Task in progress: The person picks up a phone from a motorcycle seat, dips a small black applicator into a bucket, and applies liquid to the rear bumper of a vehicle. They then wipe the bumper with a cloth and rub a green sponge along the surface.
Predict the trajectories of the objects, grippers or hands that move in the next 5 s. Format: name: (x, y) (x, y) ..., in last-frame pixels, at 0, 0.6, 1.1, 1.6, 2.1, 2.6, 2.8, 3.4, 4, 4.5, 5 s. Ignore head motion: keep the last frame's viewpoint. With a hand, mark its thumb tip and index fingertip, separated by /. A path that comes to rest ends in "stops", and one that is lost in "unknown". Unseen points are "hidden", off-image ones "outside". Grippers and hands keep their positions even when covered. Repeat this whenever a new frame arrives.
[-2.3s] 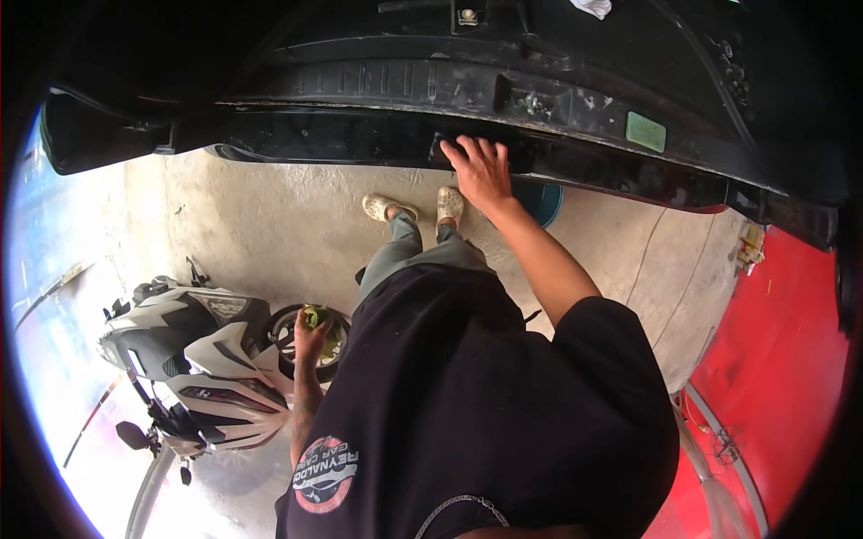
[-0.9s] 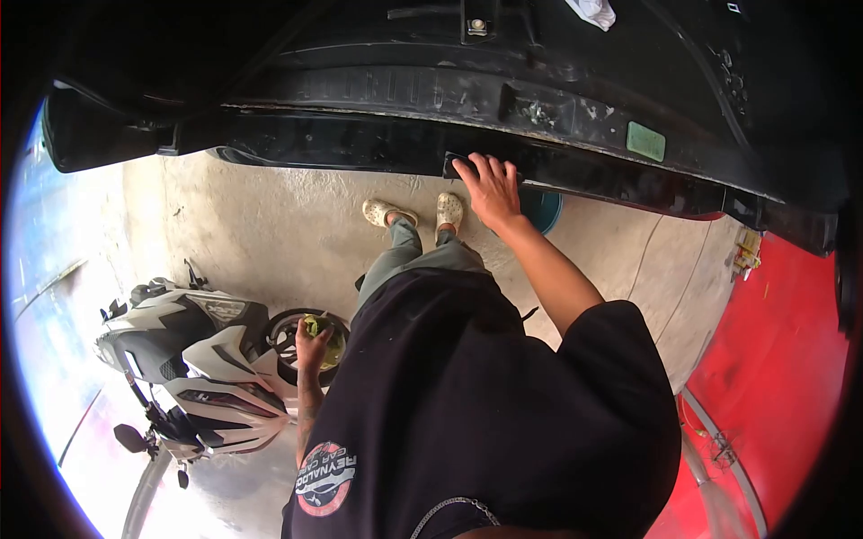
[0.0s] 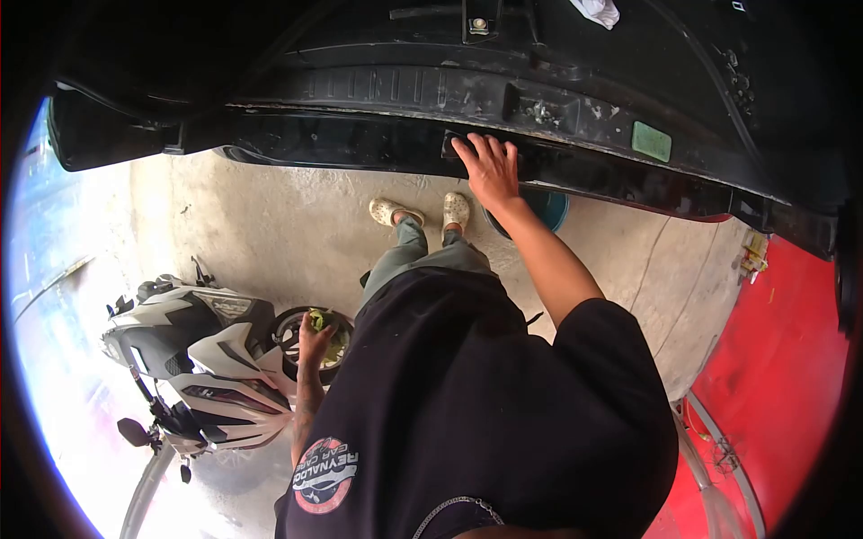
small black applicator block: (456, 146) (456, 161) (453, 178) (452, 154) (447, 156) (448, 171) (441, 150) (447, 160) (442, 161) (425, 161) (411, 149)
yellow-green cloth: (321, 326) (322, 325) (330, 327) (333, 327) (336, 334) (332, 335) (332, 336) (326, 339) (322, 327) (312, 325) (320, 324)
right hand: (476, 165)/(457, 143) (479, 173)/(456, 150) (467, 185)/(453, 168) (466, 169)/(453, 152) (462, 172)/(450, 153) (461, 182)/(447, 161) (450, 168)/(436, 149) (464, 170)/(447, 154) (458, 173)/(439, 156) (438, 173)/(422, 155) (427, 163)/(412, 146)

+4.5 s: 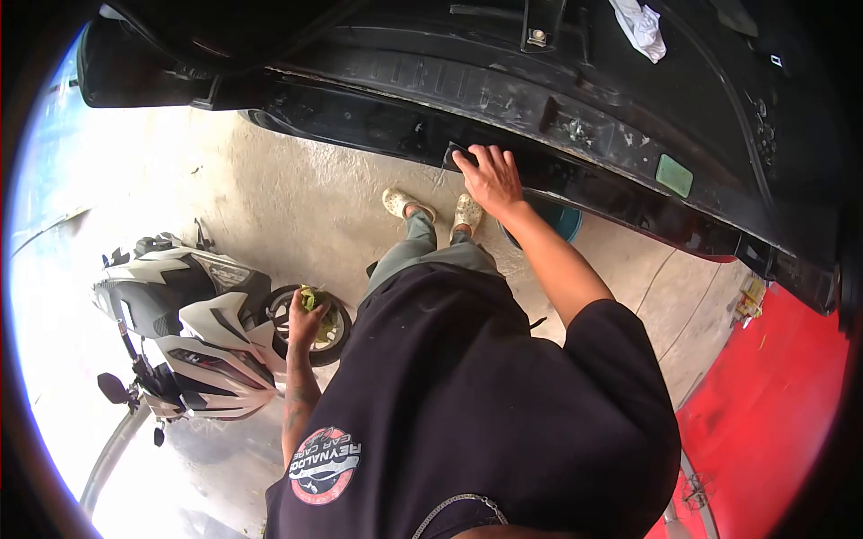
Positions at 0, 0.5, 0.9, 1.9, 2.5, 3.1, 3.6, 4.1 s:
small black applicator block: (457, 158) (445, 144) (442, 141) (460, 140) (506, 153) (503, 149) (483, 143) (496, 176)
yellow-green cloth: (314, 305) (322, 304) (322, 302) (322, 313) (323, 322) (317, 298) (322, 291) (326, 294)
left hand: (327, 302)/(315, 294) (335, 303)/(322, 293) (336, 302)/(323, 293) (336, 309)/(321, 296) (333, 319)/(321, 308) (332, 297)/(321, 287) (337, 293)/(325, 279) (340, 294)/(329, 281)
right hand: (468, 172)/(455, 152) (459, 161)/(447, 141) (455, 158)/(444, 139) (468, 155)/(458, 134) (517, 172)/(508, 148) (514, 169)/(503, 145) (496, 164)/(486, 140) (506, 193)/(499, 171)

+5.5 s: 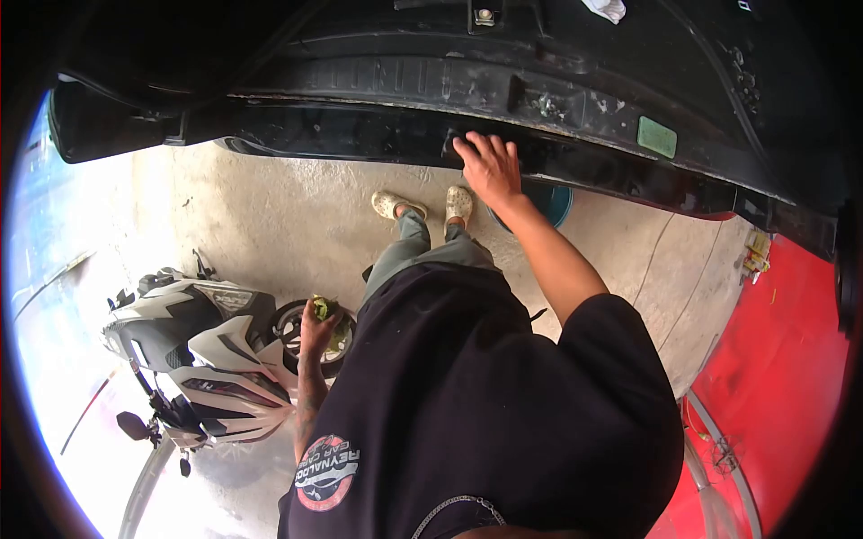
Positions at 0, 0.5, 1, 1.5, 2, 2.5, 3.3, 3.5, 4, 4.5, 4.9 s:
small black applicator block: (456, 144) (448, 161) (433, 142) (416, 138) (409, 154) (405, 139) (402, 136) (404, 150) (403, 138) (407, 137) (406, 131)
right hand: (472, 164)/(458, 144) (465, 174)/(450, 153) (450, 159)/(435, 139) (433, 156)/(419, 138) (424, 159)/(410, 144) (418, 150)/(404, 136) (415, 151)/(400, 133) (416, 157)/(401, 140) (416, 147)/(403, 132) (422, 154)/(407, 136) (420, 146)/(406, 131)

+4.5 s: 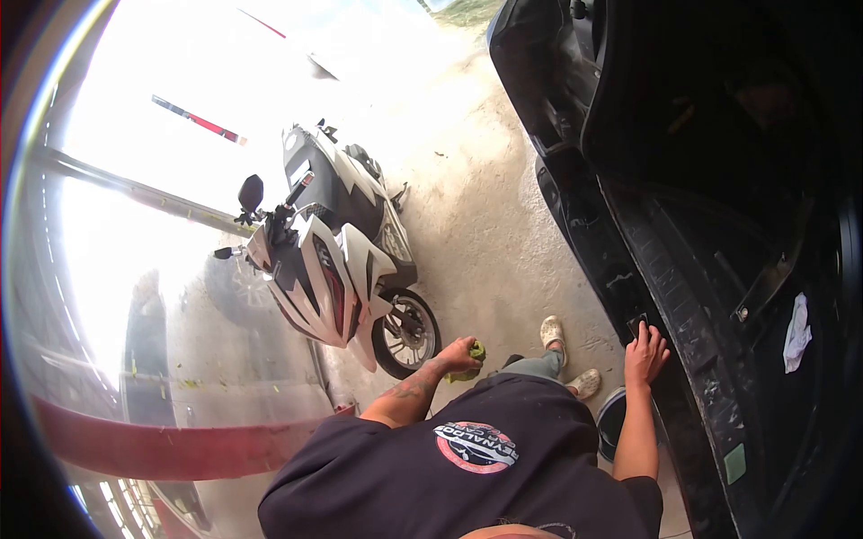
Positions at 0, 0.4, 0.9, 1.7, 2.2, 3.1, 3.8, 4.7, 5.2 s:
small black applicator block: (641, 326) (644, 323) (624, 339) (631, 336) (640, 331) (644, 337) (649, 341) (650, 370) (666, 373)
right hand: (635, 344)/(642, 326) (640, 339)/(645, 323) (626, 350)/(631, 333) (631, 347)/(636, 330) (639, 345)/(645, 327) (642, 350)/(649, 333) (643, 359)/(652, 341) (645, 387)/(654, 368) (658, 391)/(669, 371)

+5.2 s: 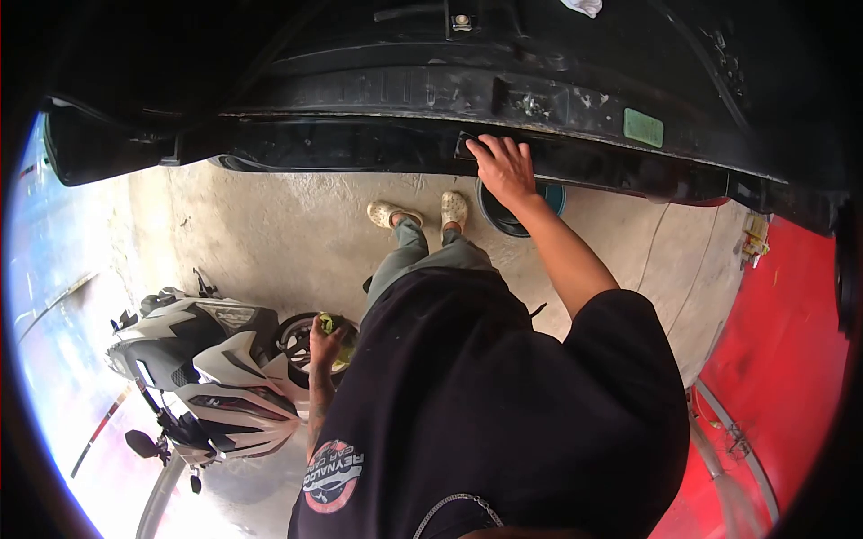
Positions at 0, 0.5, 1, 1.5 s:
small black applicator block: (468, 146) (439, 139) (427, 139) (424, 146)
yellow-green cloth: (333, 331) (332, 328) (326, 329) (235, 260)
left hand: (344, 327)/(333, 317) (343, 323)/(331, 315) (337, 329)/(327, 319) (247, 261)/(243, 252)
right hand: (483, 164)/(468, 141) (457, 155)/(443, 133) (443, 157)/(429, 137) (416, 159)/(425, 140)

